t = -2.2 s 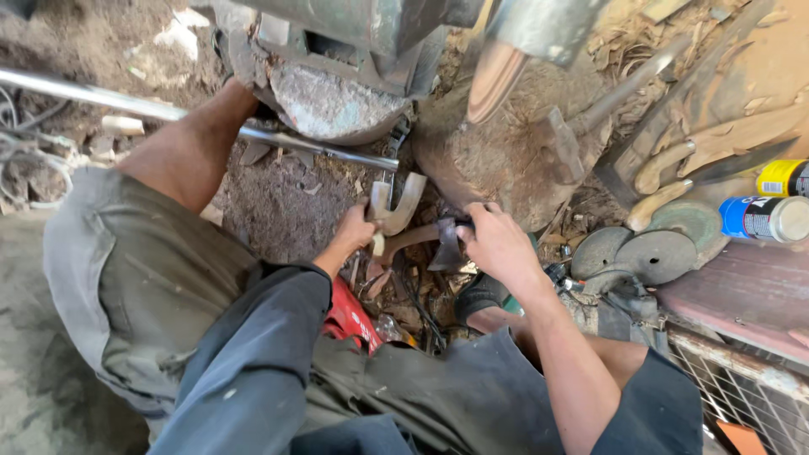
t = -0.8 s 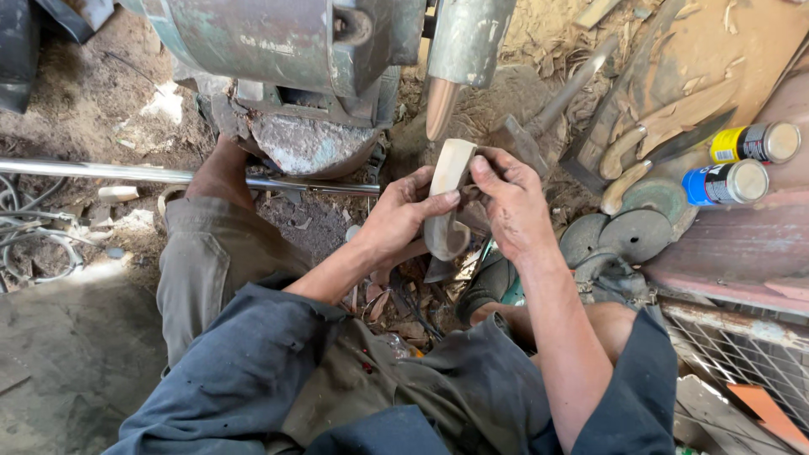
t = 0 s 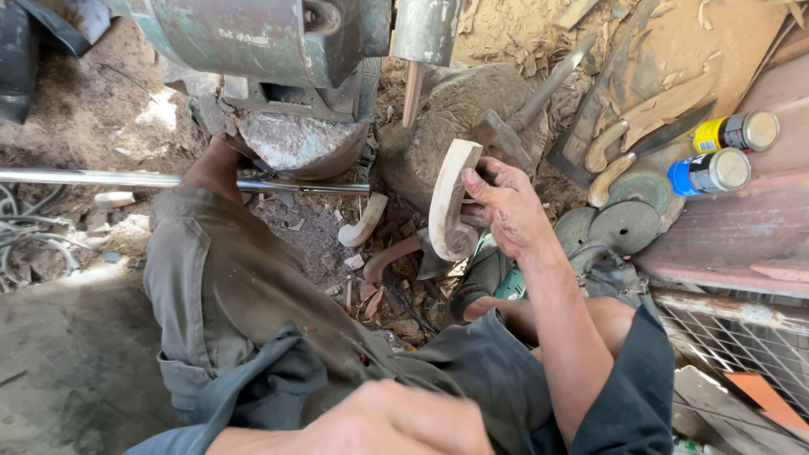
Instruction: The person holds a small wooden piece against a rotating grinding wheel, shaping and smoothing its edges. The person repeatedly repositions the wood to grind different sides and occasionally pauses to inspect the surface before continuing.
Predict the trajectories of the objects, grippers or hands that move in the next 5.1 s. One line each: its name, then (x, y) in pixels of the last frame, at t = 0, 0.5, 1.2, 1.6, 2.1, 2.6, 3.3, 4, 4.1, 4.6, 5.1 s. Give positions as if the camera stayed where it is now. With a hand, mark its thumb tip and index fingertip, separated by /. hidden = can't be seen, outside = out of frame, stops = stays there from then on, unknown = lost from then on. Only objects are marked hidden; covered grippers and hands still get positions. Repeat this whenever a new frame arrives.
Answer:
curved pale wooden handle piece: (447, 202) (461, 190) (431, 179) (430, 180) (428, 181) (428, 181) (430, 177) (427, 179) (427, 178) (426, 180) (426, 173)
left hand: outside/(449, 439) (436, 423)/(447, 385) (431, 182)/(429, 160) (429, 178)/(422, 157) (426, 175)/(417, 157) (408, 166)/(432, 170) (439, 186)/(422, 150) (443, 183)/(431, 157) (441, 183)/(431, 156) (442, 185)/(429, 154) (445, 174)/(421, 153)
right hand: (470, 175)/(458, 165) (479, 156)/(467, 146) (454, 148)/(441, 133) (452, 145)/(443, 133) (451, 146)/(443, 132) (450, 145)/(441, 132) (450, 150)/(447, 135) (444, 154)/(441, 136) (442, 154)/(438, 136) (441, 154)/(441, 133) (436, 154)/(438, 132)

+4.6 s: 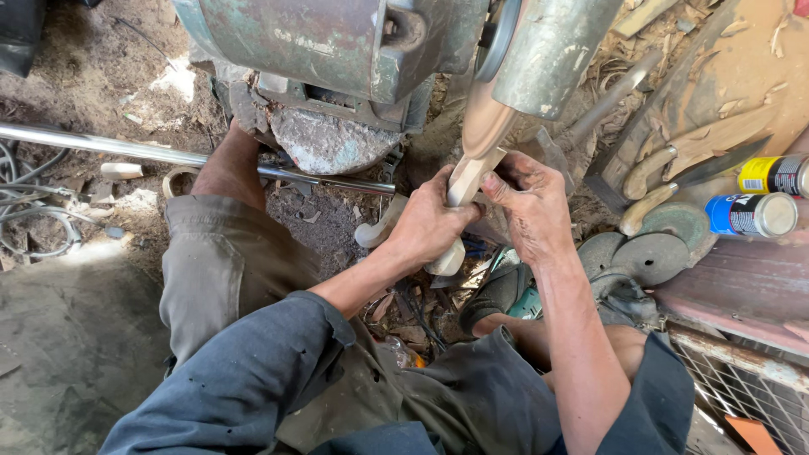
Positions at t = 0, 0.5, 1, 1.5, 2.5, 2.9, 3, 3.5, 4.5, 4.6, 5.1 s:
left hand: (477, 210)/(463, 169) (482, 199)/(454, 167) (480, 204)/(457, 169) (476, 204)/(451, 175) (481, 208)/(447, 177) (483, 206)/(448, 170) (484, 206)/(450, 168) (476, 207)/(452, 168) (482, 207)/(457, 163) (484, 207)/(458, 163) (474, 209)/(466, 167)

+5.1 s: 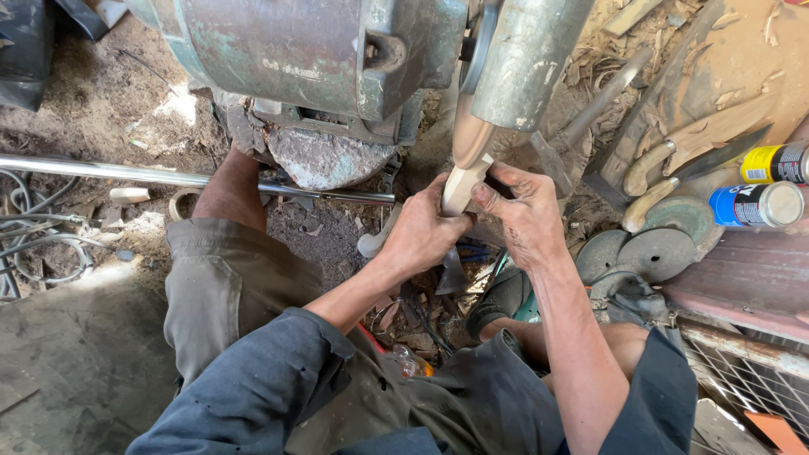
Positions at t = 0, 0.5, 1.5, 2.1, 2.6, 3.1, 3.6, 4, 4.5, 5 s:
curved pale wooden handle piece: (456, 198) (456, 200) (453, 203) (455, 206) (451, 212) (446, 218) (446, 219) (442, 219) (444, 210) (447, 208)
left hand: (469, 218)/(460, 177) (476, 217)/(468, 181) (473, 213)/(465, 182) (472, 213)/(466, 180) (472, 212)/(460, 183) (473, 217)/(474, 195) (472, 215)/(461, 187) (472, 217)/(467, 212) (468, 220)/(454, 196) (470, 221)/(451, 189)

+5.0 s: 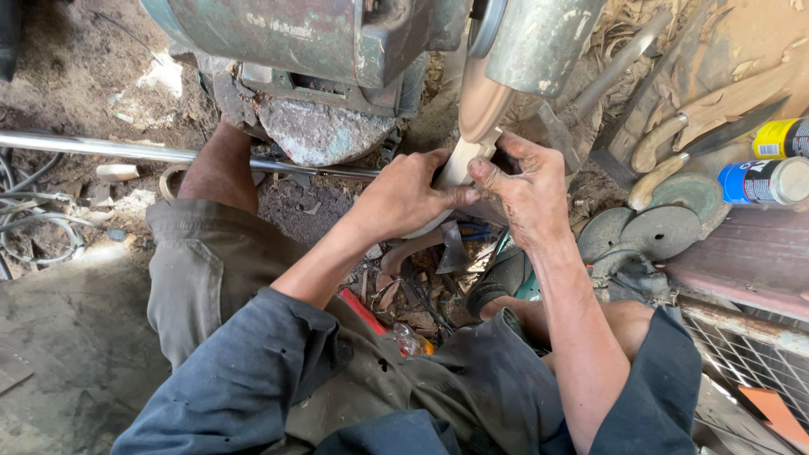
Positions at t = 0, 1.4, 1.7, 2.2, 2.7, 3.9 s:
left hand: (475, 198)/(455, 164) (479, 199)/(469, 159) (475, 197)/(466, 158) (485, 199)/(473, 156) (490, 196)/(475, 161) (488, 199)/(490, 163)

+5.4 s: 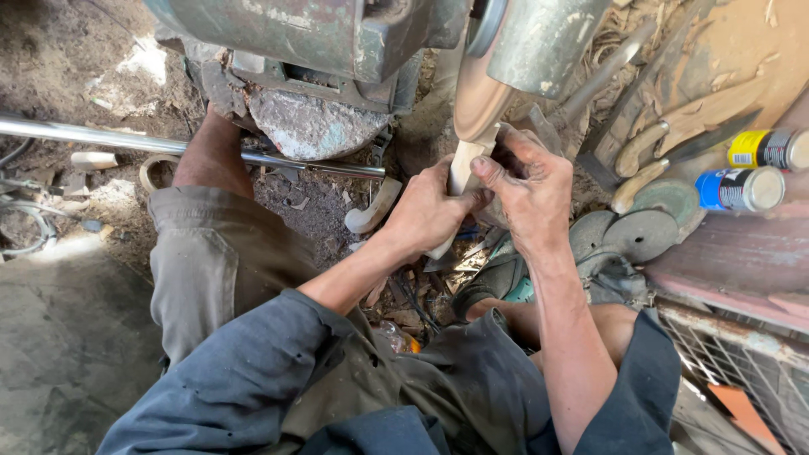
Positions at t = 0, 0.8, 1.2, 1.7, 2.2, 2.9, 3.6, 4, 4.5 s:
left hand: (487, 195)/(468, 166) (485, 202)/(456, 182) (486, 203)/(458, 190) (480, 200)/(465, 173) (480, 203)/(473, 165) (479, 196)/(476, 162) (479, 190)/(471, 164) (478, 192)/(478, 166) (479, 191)/(479, 163)

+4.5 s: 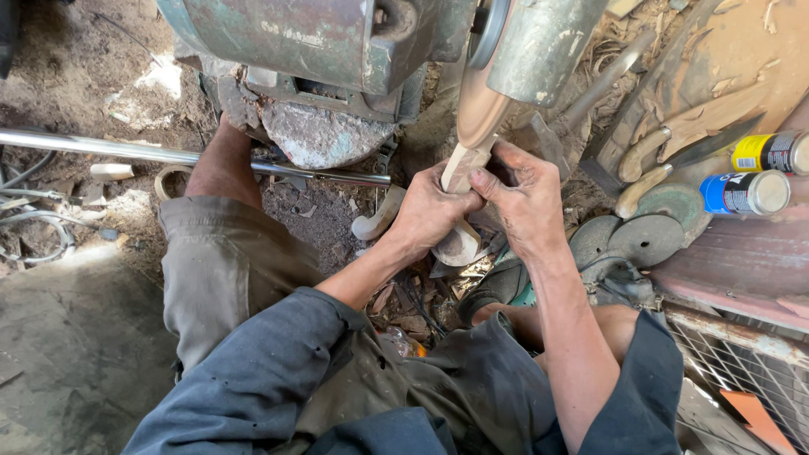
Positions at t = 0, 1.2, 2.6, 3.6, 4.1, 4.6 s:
curved pale wooden handle piece: (458, 193) (451, 201) (456, 190) (470, 188) (461, 180) (508, 187)
left hand: (481, 194)/(480, 167) (478, 200)/(486, 190) (475, 207)/(454, 193) (482, 214)/(461, 184) (481, 200)/(457, 185) (526, 195)/(514, 189)
right hand: (469, 174)/(473, 135) (468, 170)/(487, 143) (476, 177)/(480, 153) (494, 182)/(487, 156) (467, 172)/(487, 167) (489, 233)/(520, 184)

